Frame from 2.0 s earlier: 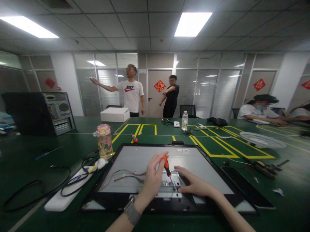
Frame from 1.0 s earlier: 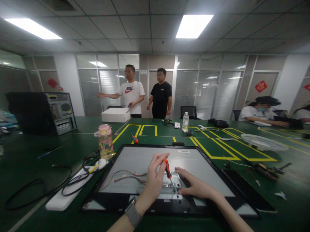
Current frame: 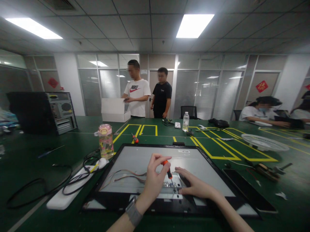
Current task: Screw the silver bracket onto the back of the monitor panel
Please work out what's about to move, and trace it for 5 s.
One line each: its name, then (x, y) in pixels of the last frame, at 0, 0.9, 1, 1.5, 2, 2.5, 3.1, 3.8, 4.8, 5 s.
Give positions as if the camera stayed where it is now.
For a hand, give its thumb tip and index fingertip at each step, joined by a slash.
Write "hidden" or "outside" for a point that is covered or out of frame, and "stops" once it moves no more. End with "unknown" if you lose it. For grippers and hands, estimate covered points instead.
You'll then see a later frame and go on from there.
orange and black screwdriver: (169, 173) (169, 171) (169, 172) (170, 172) (169, 171) (169, 172) (169, 172) (170, 172) (159, 162) (159, 163)
left hand: (167, 161)/(170, 158) (166, 161)/(170, 156) (167, 162)/(170, 157) (167, 162)/(171, 156) (167, 163)/(169, 157) (167, 163)/(171, 159) (168, 162)/(172, 158) (170, 165)/(170, 154) (161, 159)/(161, 153) (162, 160)/(162, 154)

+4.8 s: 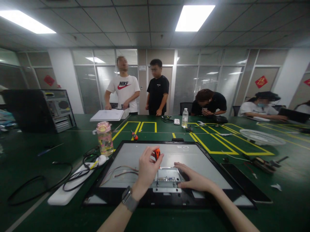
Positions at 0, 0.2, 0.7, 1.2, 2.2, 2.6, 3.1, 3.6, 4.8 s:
orange and black screwdriver: (158, 158) (158, 159) (158, 165) (152, 166) stops
left hand: (161, 155)/(160, 149) (161, 156)/(161, 150) (160, 151)/(162, 152) (152, 153)/(154, 150) (153, 154)/(155, 151) (152, 153)/(155, 150) (152, 152)/(155, 150) (153, 153)/(157, 151) (152, 153)/(156, 153)

